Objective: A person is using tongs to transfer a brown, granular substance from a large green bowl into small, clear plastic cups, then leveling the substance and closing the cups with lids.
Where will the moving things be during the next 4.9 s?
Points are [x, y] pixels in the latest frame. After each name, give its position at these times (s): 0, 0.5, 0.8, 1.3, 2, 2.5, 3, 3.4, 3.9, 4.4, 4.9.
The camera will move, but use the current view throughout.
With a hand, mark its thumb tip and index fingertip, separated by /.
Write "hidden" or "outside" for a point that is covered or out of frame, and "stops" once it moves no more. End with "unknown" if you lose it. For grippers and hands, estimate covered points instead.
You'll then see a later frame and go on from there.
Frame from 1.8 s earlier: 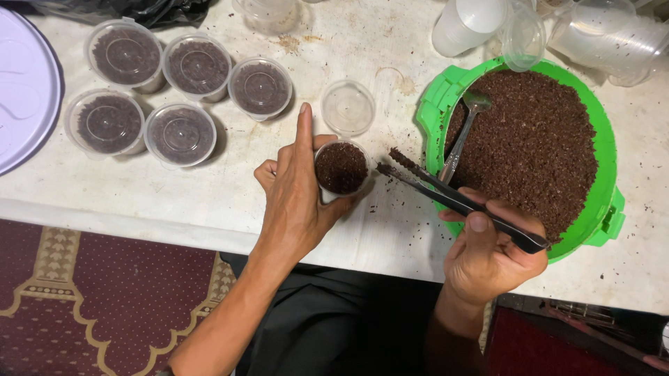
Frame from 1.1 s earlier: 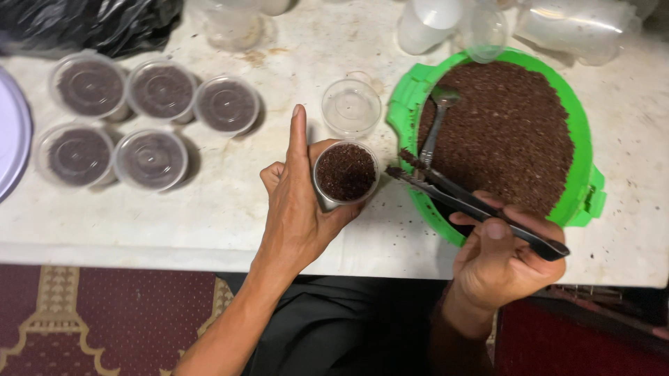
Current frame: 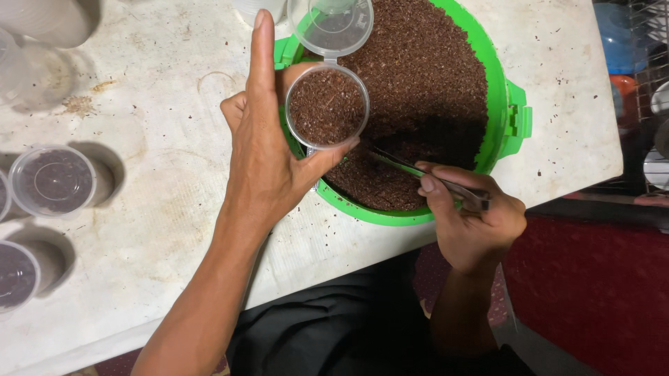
small clear plastic cup with hinged lid: [326, 107] [339, 122] [342, 128] [343, 125] [342, 128] [339, 126] [339, 127] [341, 130] [340, 130] [334, 125] [333, 125]
metal tongs: [429, 178] [491, 180] [433, 181] [436, 195] [425, 186] [432, 205] [432, 199] [425, 190] [417, 193] [418, 208] [436, 210]
left hand: [362, 137]/[258, 26] [376, 160]/[267, 41] [376, 162]/[274, 48] [373, 166]/[271, 47] [379, 166]/[275, 43] [371, 164]/[264, 47] [372, 163]/[266, 48] [378, 166]/[274, 47] [378, 167]/[275, 51] [371, 164]/[261, 48] [372, 164]/[256, 46]
right hand: [428, 176]/[437, 172] [513, 177]/[516, 184] [442, 181]/[458, 178] [449, 197]/[461, 202] [435, 190]/[452, 191] [440, 218]/[457, 215] [440, 206]/[461, 203] [432, 199]/[454, 194] [415, 201]/[435, 194] [422, 225]/[450, 219] [441, 225]/[469, 223]

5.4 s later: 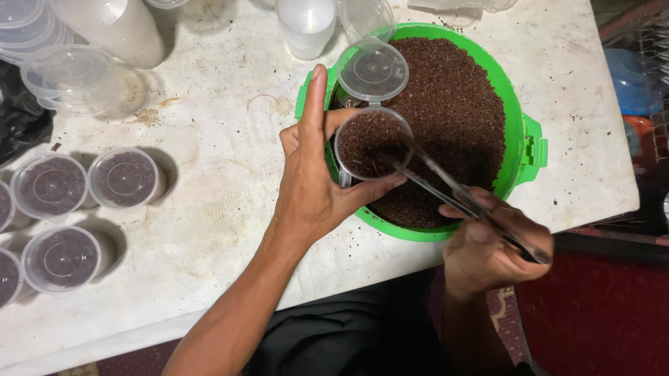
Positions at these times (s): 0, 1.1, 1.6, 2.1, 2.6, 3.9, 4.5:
small clear plastic cup with hinged lid: [373, 143] [375, 143] [375, 142] [381, 155] [383, 161] stops
metal tongs: [468, 207] [470, 217] [466, 215] [498, 215] [494, 212] [487, 213] [516, 212]
left hand: [407, 180]/[314, 72] [400, 170]/[335, 83] [402, 170]/[334, 81] [402, 188]/[346, 84] [407, 198]/[350, 85] stops
right hand: [482, 225]/[498, 214] [464, 217]/[479, 214] [460, 211]/[469, 208] [522, 214]/[529, 215] [517, 219]/[531, 211] [503, 224]/[513, 223] [539, 225]/[557, 228]

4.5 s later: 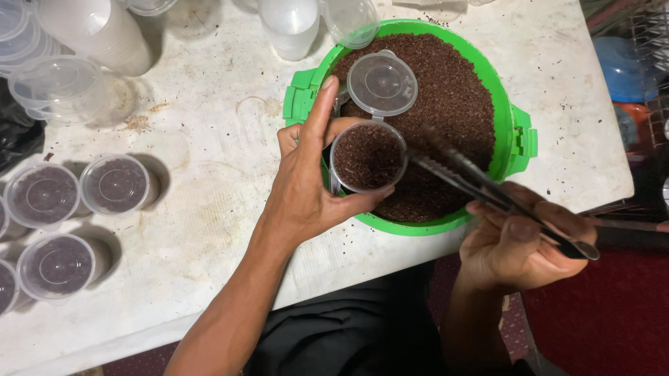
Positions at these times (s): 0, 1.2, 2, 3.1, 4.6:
small clear plastic cup with hinged lid: [368, 157] [354, 137] [360, 143] [354, 139] [348, 132]
metal tongs: [502, 201] [450, 181] [483, 191] [488, 203] [485, 248]
left hand: [394, 191]/[328, 83] [381, 165]/[314, 75] [385, 172]/[321, 78] [382, 170]/[309, 74] [378, 159]/[301, 70]
right hand: [524, 213]/[543, 215] [446, 178]/[453, 173] [489, 194]/[506, 186] [504, 202]/[515, 204] [502, 260]/[517, 265]

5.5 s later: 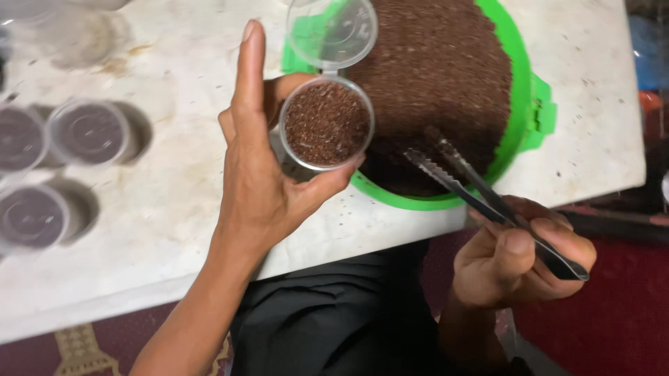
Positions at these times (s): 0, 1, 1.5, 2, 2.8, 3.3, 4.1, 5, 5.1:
small clear plastic cup with hinged lid: [326, 123] [194, 185] [189, 187] [186, 193] [196, 191] [193, 189] [204, 190] stops
metal tongs: [497, 214] [351, 188] [347, 190] [349, 192] [345, 193] [346, 190] [353, 189] [348, 193] [346, 191]
left hand: [370, 154]/[253, 39] [241, 192]/[112, 149] [237, 194]/[108, 150] [245, 201]/[102, 152] [250, 206]/[105, 162] [234, 200]/[104, 164] [246, 204]/[118, 155] [252, 202]/[123, 156] [244, 199]/[123, 152]
right hand: [520, 232]/[543, 222] [369, 206]/[392, 194] [367, 209]/[393, 193] [369, 211]/[392, 195] [362, 214]/[388, 198] [364, 210]/[387, 198] [370, 211]/[394, 193] [361, 212]/[388, 195] [362, 210]/[387, 195]

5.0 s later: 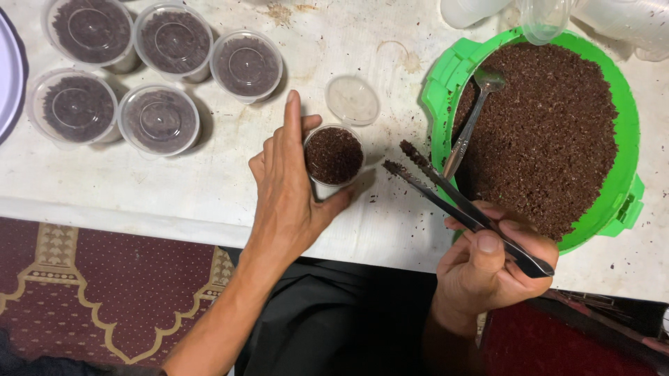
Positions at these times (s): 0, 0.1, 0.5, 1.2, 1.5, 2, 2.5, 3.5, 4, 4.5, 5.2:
small clear plastic cup with hinged lid: [333, 158] [334, 156] [333, 158] [334, 158] [333, 159] [332, 152] [333, 154] [333, 151] [413, 142] [550, 120] [494, 73]
metal tongs: [470, 213] [469, 211] [466, 211] [458, 208] [454, 211] [467, 211] [465, 210] [449, 196] [578, 231] [586, 237] [592, 227]
left hand: [370, 187]/[290, 101] [357, 180]/[293, 97] [356, 185]/[297, 98] [362, 185]/[298, 100] [363, 188]/[299, 100] [354, 179]/[299, 89] [355, 182]/[299, 91] [355, 180]/[301, 94] [430, 171]/[387, 68] [531, 167]/[591, 19] [512, 120]/outside
right hand: [485, 236]/[510, 229] [487, 234]/[509, 229] [487, 234]/[506, 231] [476, 231]/[494, 228] [471, 228]/[486, 225] [469, 221]/[491, 217] [468, 220]/[488, 213] [461, 210]/[480, 203] [568, 244]/[588, 248] [536, 235]/[564, 240] [541, 246]/[563, 238]

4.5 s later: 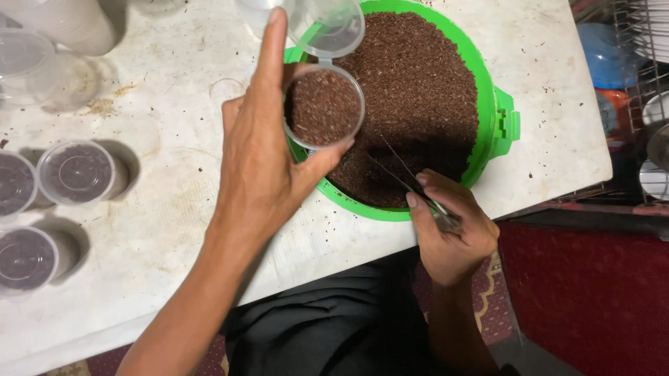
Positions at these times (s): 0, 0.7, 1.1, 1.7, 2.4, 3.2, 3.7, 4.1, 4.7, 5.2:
small clear plastic cup with hinged lid: [323, 107] [242, 94] [243, 100] [244, 101] [238, 99] [299, 152] [279, 130] [274, 136] [299, 158] [315, 168]
metal tongs: [416, 188] [380, 190] hidden hidden hidden [379, 209] hidden hidden hidden hidden
metal spoon: [314, 119] [314, 119] [318, 113] [337, 110] [302, 118] [293, 131] [285, 142] stops
left hand: [352, 145]/[273, 21] [297, 119]/[162, 7] [291, 121]/[165, 13] [293, 127]/[173, 16] [288, 122]/[164, 13] [331, 200]/[241, 48] [314, 181]/[269, 81] [309, 172]/[278, 103] [313, 218]/[279, 84] [309, 212]/[284, 117]
right hand: [410, 193]/[429, 189] [395, 210]/[406, 195] [315, 170]/[311, 164] [362, 151]/[352, 144] [305, 178]/[300, 177] [381, 96]/[380, 52] [348, 136]/[322, 106] [301, 171]/[299, 131] [319, 188]/[326, 123] [332, 201]/[342, 128]

